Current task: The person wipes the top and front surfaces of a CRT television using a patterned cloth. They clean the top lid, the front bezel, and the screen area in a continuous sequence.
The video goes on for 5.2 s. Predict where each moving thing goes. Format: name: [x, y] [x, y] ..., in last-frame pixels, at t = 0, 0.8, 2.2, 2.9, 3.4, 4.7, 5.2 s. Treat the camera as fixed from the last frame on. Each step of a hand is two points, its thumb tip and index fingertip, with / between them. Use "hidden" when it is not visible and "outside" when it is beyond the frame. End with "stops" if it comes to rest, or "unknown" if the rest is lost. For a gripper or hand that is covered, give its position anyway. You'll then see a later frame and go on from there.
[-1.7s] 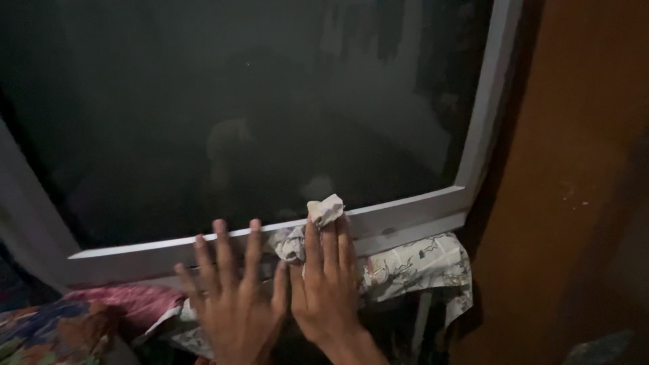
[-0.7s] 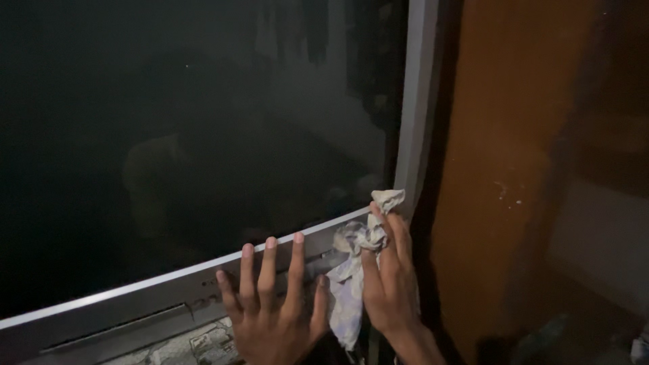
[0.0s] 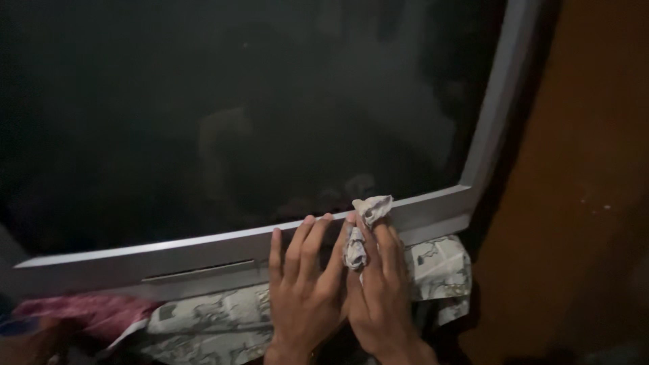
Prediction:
white and lavender patterned cloth: [362, 229] [204, 267] [378, 258] [234, 312] [350, 278] [159, 316] [229, 298]
left hand: [356, 265]/[345, 223] [209, 295]/[182, 252] [367, 316]/[363, 278] [206, 326]/[198, 302] [336, 285]/[328, 270] [149, 332]/[136, 304] [220, 311]/[209, 285]
right hand: [354, 263]/[361, 220] [197, 311]/[203, 254] [389, 279]/[391, 254] [255, 318]/[261, 294] [353, 274]/[361, 259] [182, 319]/[175, 296] [251, 304]/[247, 280]

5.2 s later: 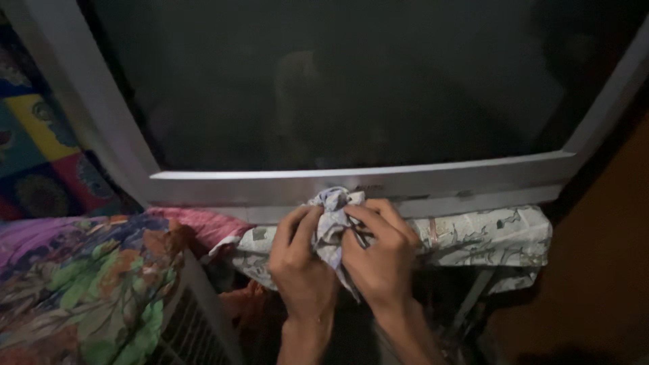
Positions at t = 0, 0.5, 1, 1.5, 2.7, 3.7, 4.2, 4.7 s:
white and lavender patterned cloth: [333, 219] [465, 194] [575, 196] [510, 217] [463, 224] [358, 236] [450, 221] [396, 235]
left hand: [323, 229]/[317, 204] [440, 205]/[450, 182] [546, 212]/[559, 191] [485, 238]/[492, 214] [441, 244]/[448, 219] [343, 262]/[342, 230] [430, 255]/[438, 217] [380, 276]/[379, 231]
right hand: [351, 229]/[350, 206] [469, 204]/[478, 182] [570, 203]/[581, 182] [510, 219]/[522, 198] [462, 229]/[470, 210] [361, 244]/[363, 222] [459, 239]/[457, 213] [409, 253]/[404, 224]

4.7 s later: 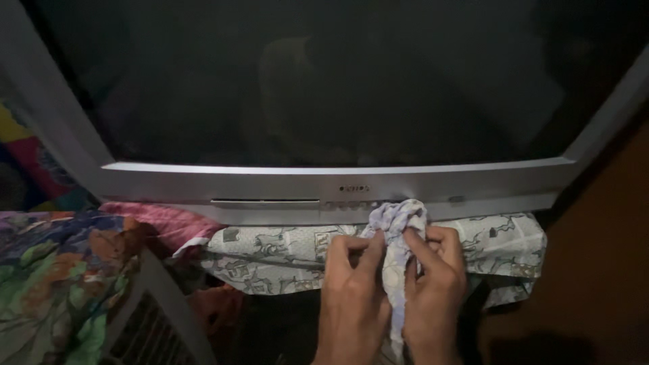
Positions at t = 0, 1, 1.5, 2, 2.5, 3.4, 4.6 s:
white and lavender patterned cloth: [396, 238] [454, 235] [397, 240] [359, 248] [490, 240] [311, 257] [460, 111]
left hand: [376, 283]/[378, 234] [425, 269]/[433, 233] [373, 286]/[380, 241] [343, 288]/[343, 246] [461, 270]/[470, 245] [287, 279]/[285, 241] [374, 98]/[380, 74]
right hand: [409, 257]/[406, 226] [452, 253]/[456, 232] [410, 260]/[405, 234] [377, 259]/[371, 237] [503, 254]/[494, 230] [325, 259]/[333, 238] [406, 138]/[397, 43]

